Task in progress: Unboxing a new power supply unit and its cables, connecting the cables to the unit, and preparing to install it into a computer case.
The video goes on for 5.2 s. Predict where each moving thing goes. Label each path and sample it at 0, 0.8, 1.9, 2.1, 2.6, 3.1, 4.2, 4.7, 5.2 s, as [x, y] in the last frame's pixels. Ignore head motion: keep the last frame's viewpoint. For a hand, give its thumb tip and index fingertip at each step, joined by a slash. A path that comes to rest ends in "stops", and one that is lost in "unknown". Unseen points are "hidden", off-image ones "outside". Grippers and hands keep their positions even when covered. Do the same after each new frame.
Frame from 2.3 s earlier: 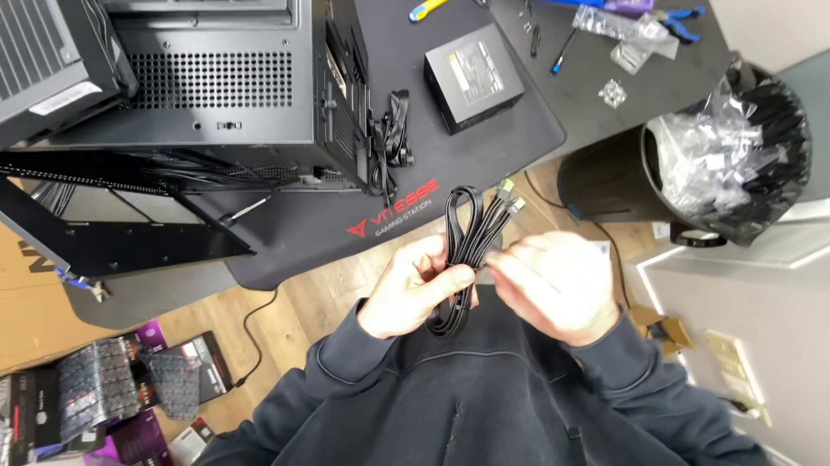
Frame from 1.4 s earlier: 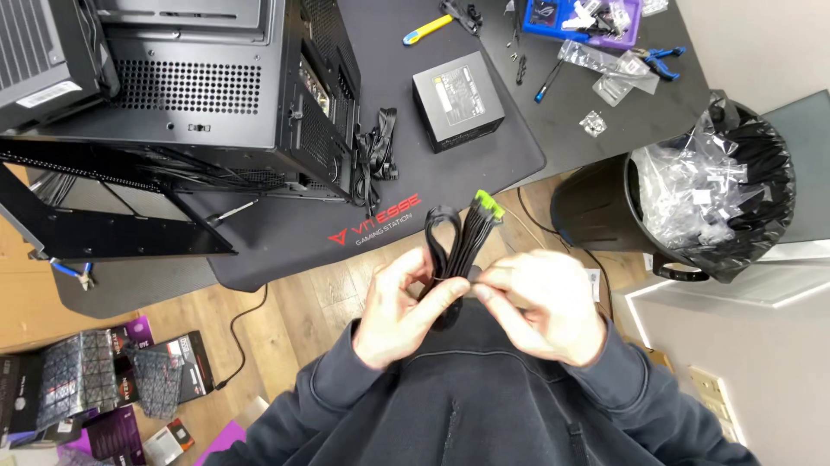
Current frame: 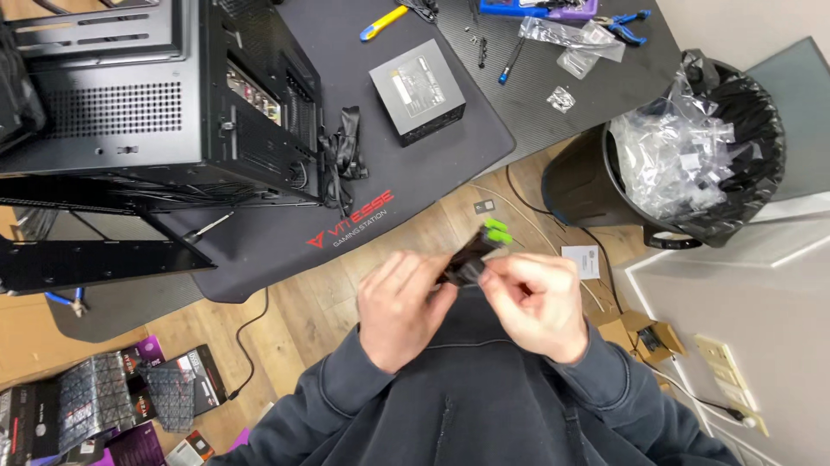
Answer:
black cable with green connectors: [464, 263] [445, 262] [448, 268] [451, 268] [460, 306] [446, 298] [450, 292] [455, 312] [432, 289]
left hand: [453, 271]/[448, 257] [452, 281]/[434, 286] [460, 286]/[449, 281] [453, 290]/[440, 290] [447, 286]/[460, 277] [444, 283]/[450, 271] [457, 306]/[456, 289] [451, 298]/[466, 294] [437, 307]/[445, 304]
right hand: [481, 267]/[482, 283] [480, 280]/[478, 289] [494, 293]/[476, 286] [473, 293]/[473, 288] [472, 290]/[494, 310] [482, 286]/[477, 303] [482, 309]/[477, 294] [480, 304]/[493, 333] [715, 272]/[708, 299]

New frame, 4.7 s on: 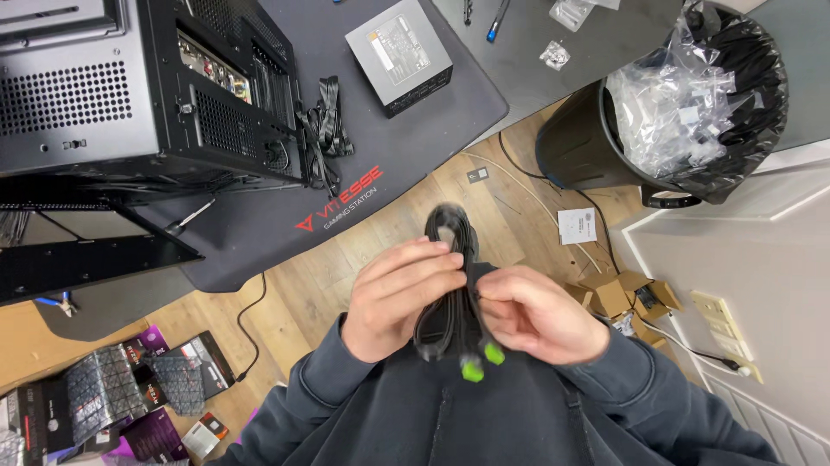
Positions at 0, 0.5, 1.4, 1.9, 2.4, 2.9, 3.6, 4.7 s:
black cable with green connectors: [454, 295] [429, 271] [400, 247] [435, 257] [437, 217] [466, 240] [443, 224] [454, 181]
power supply unit: [398, 56] [398, 56] [398, 56] [398, 56] [398, 56] [398, 56] [398, 56] [413, 81]
left hand: [449, 282]/[465, 278] [435, 290]/[444, 285] [368, 243]/[364, 237] [374, 270]/[356, 239] [279, 269]/[279, 270] [276, 297]/[276, 295] [451, 236]/[437, 214] [466, 163]/[478, 163]
right hand: [480, 284]/[495, 313] [728, 236]/[721, 265] [521, 201]/[510, 189] [557, 196]/[548, 186] [687, 162]/[676, 159] [771, 156]/[763, 150] [422, 224]/[434, 213] [390, 100]/[364, 95]

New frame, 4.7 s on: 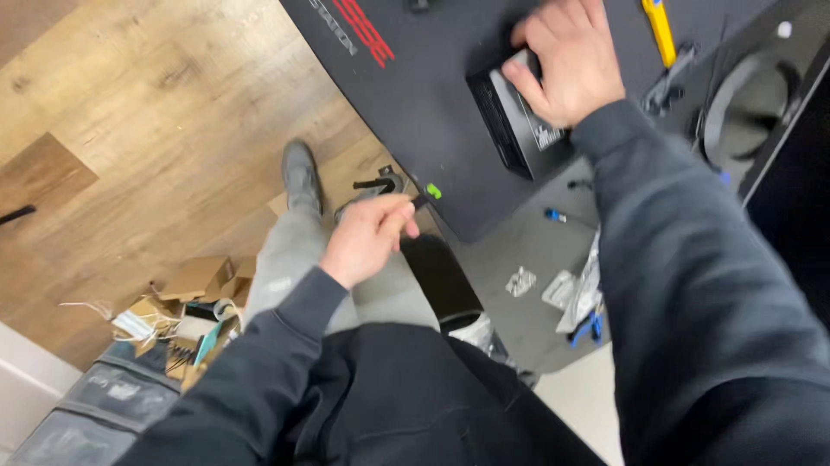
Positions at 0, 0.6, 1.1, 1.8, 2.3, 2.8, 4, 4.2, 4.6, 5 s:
black cable with green connectors: [383, 185] [320, 171] [338, 179] [325, 178] [336, 184] [350, 176] [347, 182] [347, 183] [346, 174] [414, 166]
power supply unit: [532, 114] [451, 143] [450, 147] [450, 149] [449, 148] [453, 141] [457, 155] [465, 158] [492, 148] [485, 127]
left hand: [411, 203]/[411, 220] [421, 175]/[423, 187] [438, 176]/[438, 188] [439, 174]/[436, 189] [441, 173]/[436, 189] [444, 170]/[437, 189] [448, 180]/[438, 199] [441, 178]/[438, 202] [445, 188]/[449, 213] [462, 187]/[442, 208]
right hand: [507, 74]/[519, 25] [457, 106]/[478, 102] [458, 105]/[477, 101] [457, 104]/[476, 100] [457, 104]/[476, 100] [465, 98]/[481, 98] [467, 102]/[482, 109] [492, 90]/[510, 77] [552, 71]/[541, 82] [543, 64]/[526, 61]

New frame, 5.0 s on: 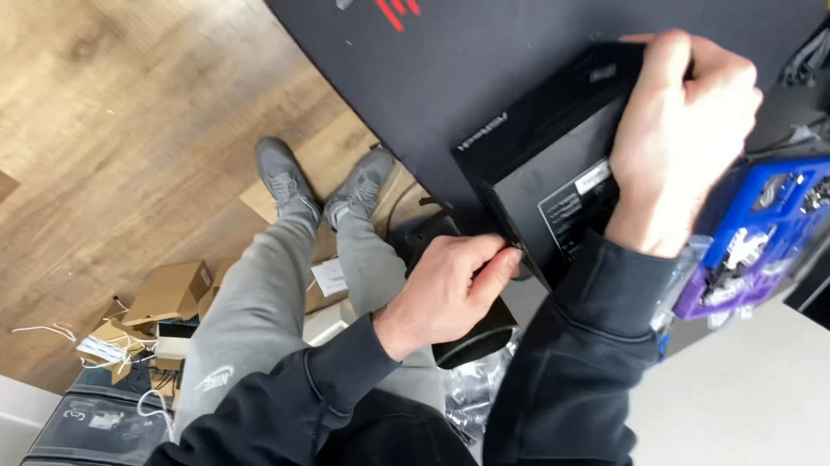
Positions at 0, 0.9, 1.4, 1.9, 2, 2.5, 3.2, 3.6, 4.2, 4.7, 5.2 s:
black cable with green connectors: [434, 214] [490, 334] [474, 283] [451, 239] [447, 232] [426, 221] [411, 235] stops
power supply unit: [564, 168] [645, 214] [566, 199] [569, 197] [569, 196] [555, 185] [596, 196] stops
left hand: [518, 257]/[485, 286] [482, 231]/[480, 200] [704, 223]/[654, 176] unknown
right hand: [675, 50]/[624, 37] [818, 84]/[759, 70] [509, 283]/[470, 259] [495, 259]/[460, 254] [497, 253]/[465, 246] [485, 245]/[460, 236] [499, 418]/[467, 398] outside outside unknown

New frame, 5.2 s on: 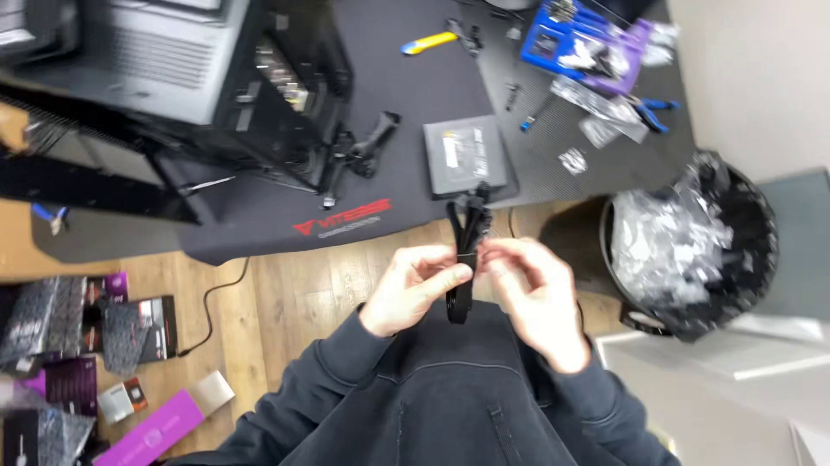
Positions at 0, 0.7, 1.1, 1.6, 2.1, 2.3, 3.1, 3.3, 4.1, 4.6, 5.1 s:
black flat power cable: [464, 256] [609, 334] [642, 391] [590, 367] [630, 350] [596, 356] [623, 392] [592, 356] [546, 346] [593, 312] [593, 307]
left hand: [479, 270]/[485, 262] [628, 351]/[626, 329] [656, 397]/[654, 375] [588, 362]/[583, 354] [615, 381]/[619, 373] [587, 340]/[607, 368] [627, 394]/[630, 390] [633, 389]/[625, 384] [568, 368]/[583, 371] [430, 309]/[442, 303] [466, 308]/[452, 294]
right hand: [496, 255]/[492, 231] [636, 345]/[645, 343] [670, 386]/[660, 382] [642, 382]/[639, 382] [669, 374]/[666, 377] [654, 376]/[655, 381] [656, 383]/[655, 382] [681, 364]/[681, 366] [611, 331]/[600, 296] [776, 285]/[760, 268] [640, 263]/[614, 263]

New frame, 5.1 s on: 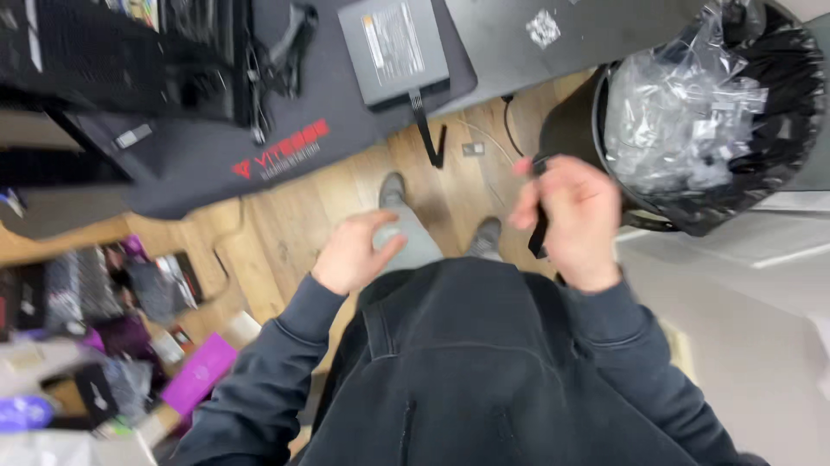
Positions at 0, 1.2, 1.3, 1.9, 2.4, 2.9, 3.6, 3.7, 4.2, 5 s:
black flat power cable: [539, 220] [477, 149] [476, 157] [482, 153] [466, 150] [458, 129] stops
black flat power cable: [290, 49] [290, 49] [290, 49] [290, 49] [290, 49] [290, 49] [290, 49] [290, 49] [277, 26] [196, 151]
left hand: [403, 238]/[390, 224] [466, 58]/[448, 72] [466, 58]/[448, 72] [467, 58]/[448, 72] [465, 62]/[445, 71] [442, 59]/[438, 56] [277, 151]/[275, 151] [276, 134]/[267, 128] [307, 75]/[292, 65] [287, 212]/[276, 179]
right hand: [566, 161]/[538, 165] [447, 103]/[437, 104] [447, 104]/[437, 105] [444, 101]/[437, 103] [442, 100]/[434, 103] [438, 187]/[439, 185] [487, 189]/[483, 191] [480, 189]/[478, 192] [461, 222]/[459, 226] [287, 195]/[288, 158]

